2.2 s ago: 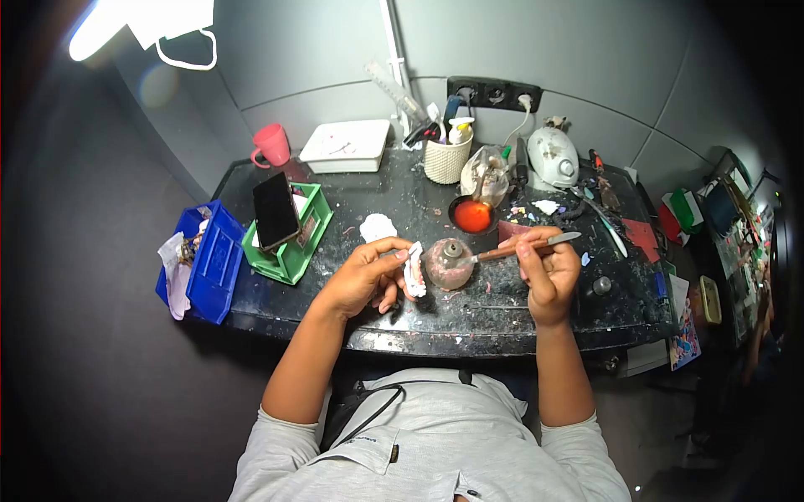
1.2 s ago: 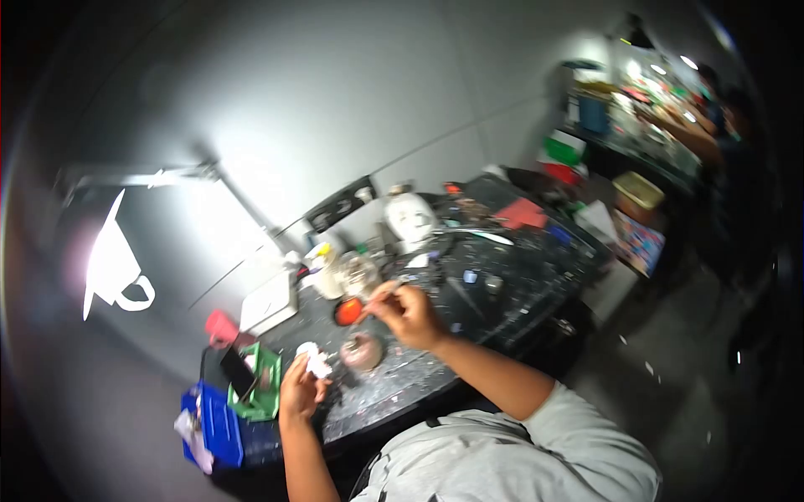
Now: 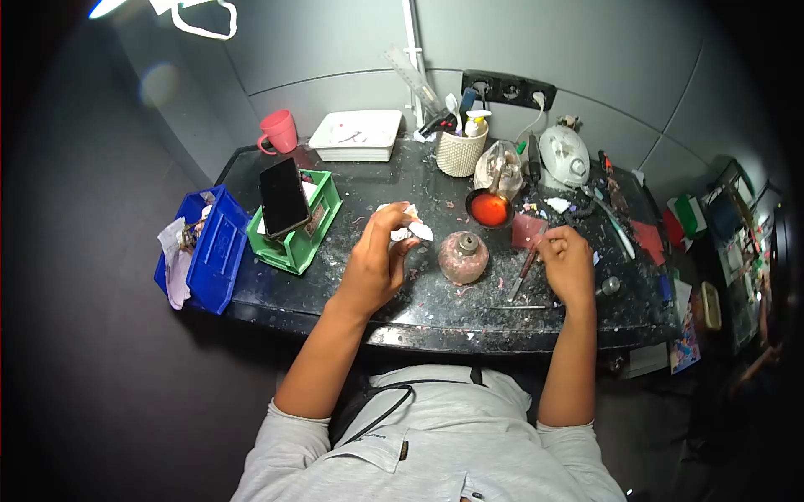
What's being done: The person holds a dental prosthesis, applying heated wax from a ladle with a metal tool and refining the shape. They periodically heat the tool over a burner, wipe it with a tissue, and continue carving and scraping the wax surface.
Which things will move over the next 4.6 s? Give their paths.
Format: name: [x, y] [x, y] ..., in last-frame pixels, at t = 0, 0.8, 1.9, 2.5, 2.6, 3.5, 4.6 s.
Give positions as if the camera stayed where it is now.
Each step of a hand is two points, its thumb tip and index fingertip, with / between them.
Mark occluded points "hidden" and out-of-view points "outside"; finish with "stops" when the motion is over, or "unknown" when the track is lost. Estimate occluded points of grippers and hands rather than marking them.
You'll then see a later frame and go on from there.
white dental cast with pink wax: [412, 231] [396, 221] [399, 220] [426, 238] [427, 238] [386, 213] [379, 207]
round glass spirit burner: [464, 257] [462, 257] [456, 276] [455, 275] [455, 275] [459, 269] [465, 261]
left hand: [410, 240]/[407, 211] [391, 229]/[377, 214] [387, 220]/[382, 198] [419, 241]/[415, 225] [421, 242]/[417, 226] [372, 214]/[384, 209] [368, 214]/[374, 201]
right hand: [537, 239]/[544, 245] [453, 282]/[484, 244] [448, 304]/[470, 256] [444, 300]/[468, 259] [444, 299]/[469, 259] [445, 295]/[481, 253] [463, 297]/[496, 260]

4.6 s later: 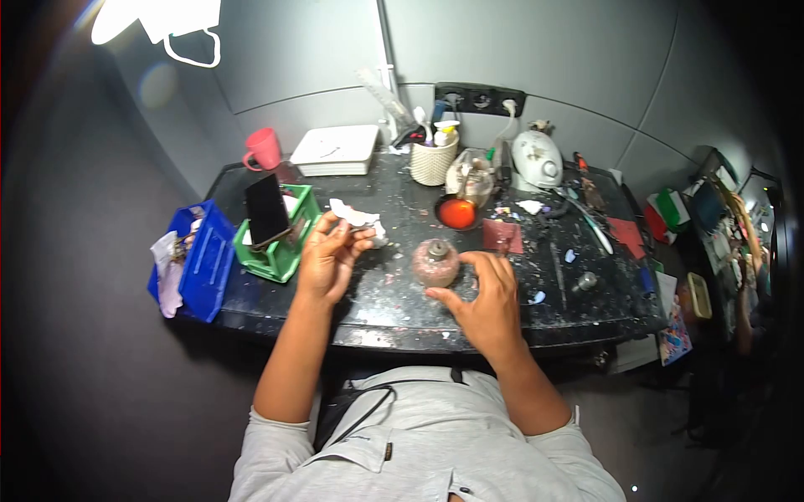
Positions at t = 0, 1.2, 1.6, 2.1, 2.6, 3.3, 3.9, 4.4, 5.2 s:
white dental cast with pink wax: [353, 216] [353, 216] [350, 219] [358, 214] [377, 227] [389, 238] [339, 208] [350, 211] [340, 215]
pink lollipop with white stick: hidden hidden [607, 447] [614, 344] [481, 339] [440, 345] [439, 360] [515, 335] [540, 301]
left hand: [343, 223]/[349, 211] [349, 226]/[349, 205] [331, 217]/[356, 211] [327, 211]/[364, 213] [347, 214]/[383, 226] [361, 219]/[392, 228] [305, 210]/[344, 207] [328, 225]/[343, 209] [318, 228]/[339, 209]
right hand: [433, 296]/[463, 259] [628, 436]/[633, 411] [613, 418]/[613, 400] [623, 288]/[618, 276] [516, 316]/[522, 304] [468, 336]/[483, 317] [469, 347]/[481, 331] [554, 304]/[555, 298] [563, 287]/[577, 279]

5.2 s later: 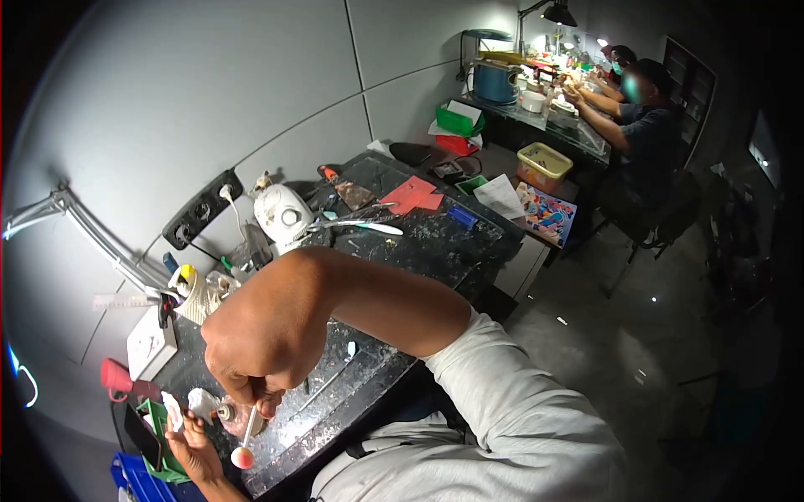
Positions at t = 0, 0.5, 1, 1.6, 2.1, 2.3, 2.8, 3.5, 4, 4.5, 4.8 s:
white dental cast with pink wax: [172, 412] [176, 411] [191, 419] [207, 418] [207, 417] [200, 425] [195, 424] [197, 429] [199, 427] [203, 428] [184, 414]
pink lollipop with white stick: [246, 443] [365, 393] hidden hidden hidden [388, 196] [374, 450] hidden hidden outside outside
left hand: [165, 436]/[171, 405] [169, 440]/[174, 407] [213, 440]/[182, 403] [242, 438]/[195, 402] [240, 438]/[198, 400] [232, 442]/[187, 411] [206, 441]/[177, 413] [214, 442]/[183, 416] [216, 440]/[186, 415] [231, 446]/[194, 409] [210, 437]/[176, 395]
right hand: [272, 403]/[281, 381] [308, 378]/[300, 366] [333, 310]/[297, 280] [324, 270]/[308, 257] [329, 247]/[314, 238] [331, 250]/[312, 234] [360, 410]/[357, 374] [352, 482]/[336, 463] [304, 493]/[269, 469] [316, 447]/[279, 415] [312, 436]/[270, 391]

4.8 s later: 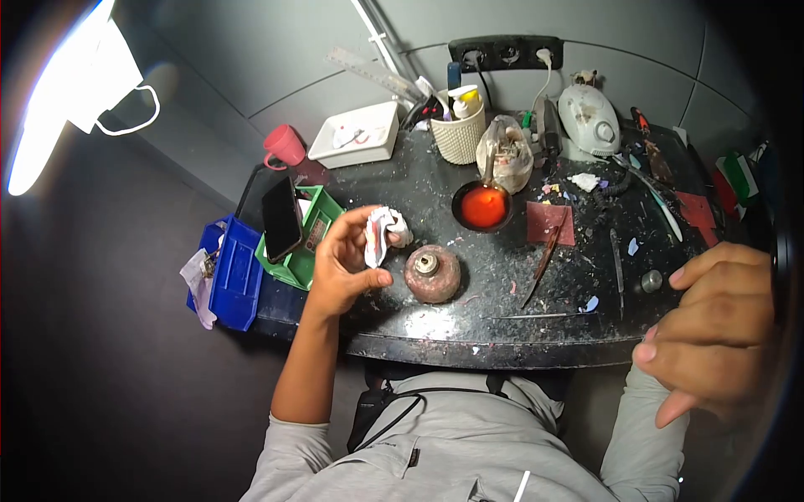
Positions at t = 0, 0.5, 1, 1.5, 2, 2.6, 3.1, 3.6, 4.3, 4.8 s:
white dental cast with pink wax: [377, 237] [388, 235] [394, 250] [403, 257] [404, 260] [347, 223] stops
left hand: [395, 284]/[379, 209] [392, 272]/[394, 211] [406, 297]/[399, 224] [414, 307]/[411, 236] [415, 310]/[413, 242] [300, 220]/[360, 217] [296, 220]/[358, 219] [295, 224]/[360, 220] [301, 221]/[360, 217] [303, 218]/[359, 215]
right hand: [640, 438]/[654, 363] [449, 423]/[444, 309] [337, 388]/[325, 281] [393, 392]/[366, 292] [538, 390]/[508, 308] [659, 376]/[649, 291] [665, 356]/[670, 292] unknown

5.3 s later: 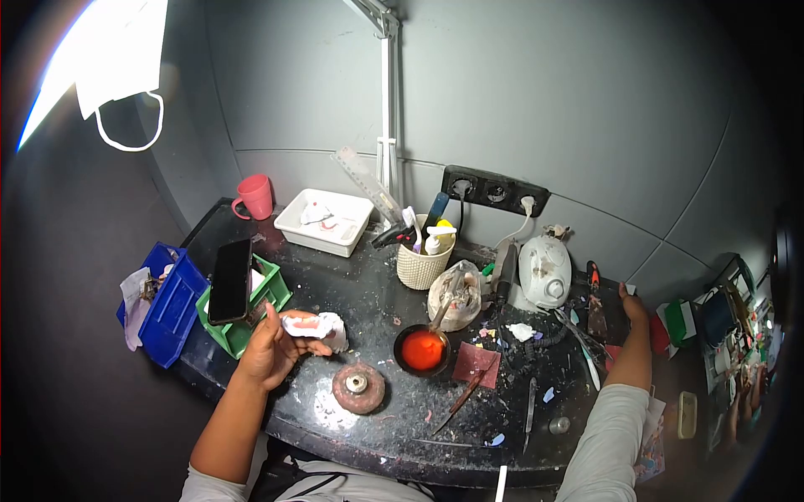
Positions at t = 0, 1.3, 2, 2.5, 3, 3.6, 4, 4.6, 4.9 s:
white dental cast with pink wax: [305, 325] [288, 326] stops
white paper tissue: [629, 289] [649, 421] hidden hidden hidden hidden hidden [654, 496] [499, 450]
left hand: [264, 302]/[315, 318] [240, 304]/[301, 320] [244, 305]/[302, 322] [241, 309]/[300, 322] [243, 305]/[303, 322] stops
right hand: [622, 281]/[626, 291] [720, 395]/[706, 352] unknown

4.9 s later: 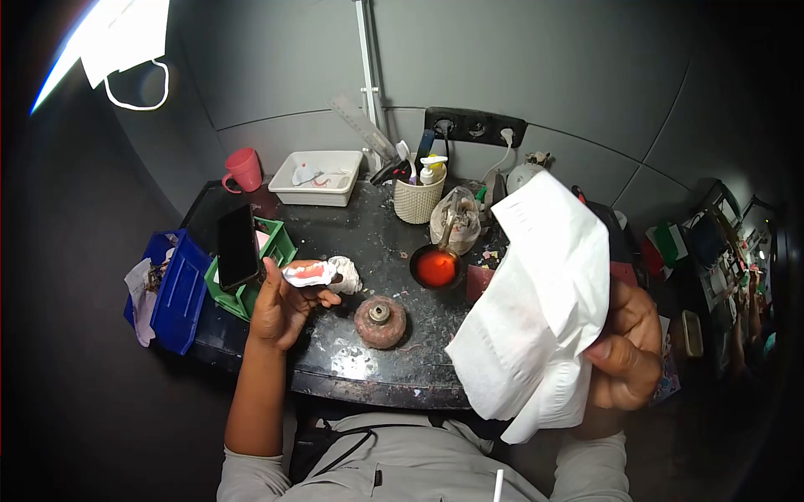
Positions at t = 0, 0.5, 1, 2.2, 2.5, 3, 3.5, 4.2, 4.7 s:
white dental cast with pink wax: [308, 272] [308, 272] [319, 277] [364, 306] [316, 271] [311, 277] [309, 287] [311, 293] [301, 296]
white paper tissue: [540, 307] [526, 326] [596, 246] [590, 272] [597, 267] [596, 270] [596, 267] [593, 267] [569, 269]
left hand: [262, 258]/[320, 265] [262, 257]/[321, 266] [294, 287]/[328, 263] [374, 353]/[368, 286] [265, 258]/[318, 262] [265, 255]/[314, 274] [278, 256]/[310, 283] [286, 259]/[310, 288] [278, 262]/[308, 280]
right hand: [600, 354]/[561, 281] [596, 356]/[546, 298] [613, 229]/[616, 219] [599, 248]/[597, 248] [609, 248]/[613, 252] [612, 246]/[613, 248] [610, 246]/[609, 249] [607, 245]/[607, 248] [563, 320]/[563, 307]

